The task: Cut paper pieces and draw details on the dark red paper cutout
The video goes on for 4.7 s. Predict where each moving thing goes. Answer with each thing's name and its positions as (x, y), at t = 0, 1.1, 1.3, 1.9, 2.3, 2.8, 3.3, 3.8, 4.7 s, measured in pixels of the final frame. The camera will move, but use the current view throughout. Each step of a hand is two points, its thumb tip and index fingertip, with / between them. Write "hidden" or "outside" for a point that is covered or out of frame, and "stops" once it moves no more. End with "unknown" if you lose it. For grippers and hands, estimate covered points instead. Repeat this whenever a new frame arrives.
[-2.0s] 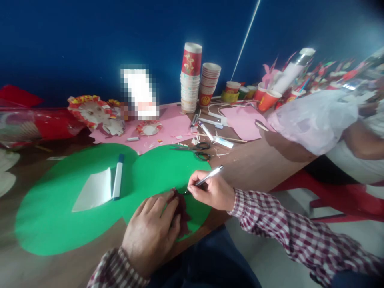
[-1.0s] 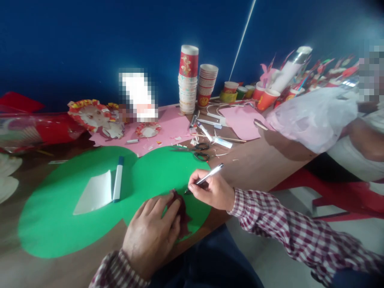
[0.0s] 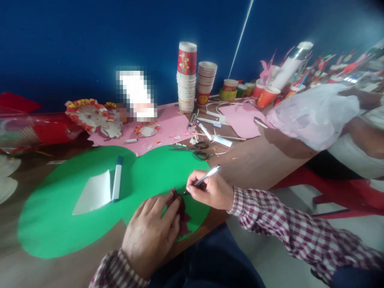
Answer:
silver and black pen: (202, 179) (203, 179) (202, 179) (206, 175) (210, 188) stops
right hand: (189, 190)/(190, 191) (190, 191)/(191, 192) (189, 190)/(191, 192) (192, 182)/(191, 181) (193, 195)/(194, 193) stops

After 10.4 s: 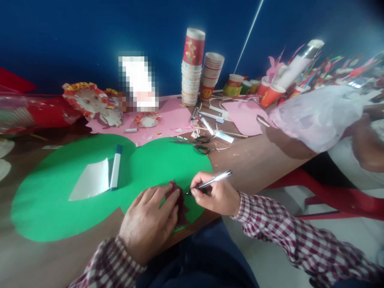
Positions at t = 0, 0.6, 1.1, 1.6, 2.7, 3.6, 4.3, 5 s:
silver and black pen: (208, 183) (208, 182) (208, 184) (216, 191) (205, 223) (209, 179) (207, 180) (205, 181)
left hand: (175, 206)/(181, 192) (175, 206)/(181, 191) (174, 207)/(180, 192) (174, 207)/(180, 193) (179, 209)/(185, 197) (173, 211)/(183, 199) stops
right hand: (194, 192)/(193, 192) (194, 191)/(193, 190) (194, 194)/(194, 194) (199, 185)/(187, 183) (196, 221)/(187, 221) (195, 186)/(190, 188) (191, 187)/(190, 190) (191, 188)/(190, 191)

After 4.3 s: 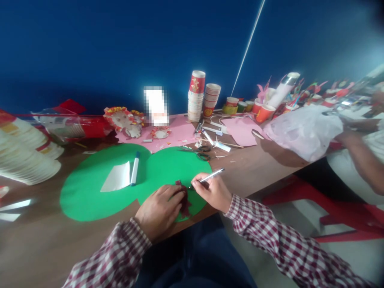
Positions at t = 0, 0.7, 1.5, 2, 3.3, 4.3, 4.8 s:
silver and black pen: (206, 178) (206, 179) (206, 180) (206, 180) (215, 180) (221, 230) (223, 190)
right hand: (194, 183)/(193, 187) (194, 184)/(193, 187) (195, 186)/(194, 190) (195, 186)/(195, 191) (201, 187)/(200, 186) (204, 242)/(205, 242) (204, 199)/(206, 197)

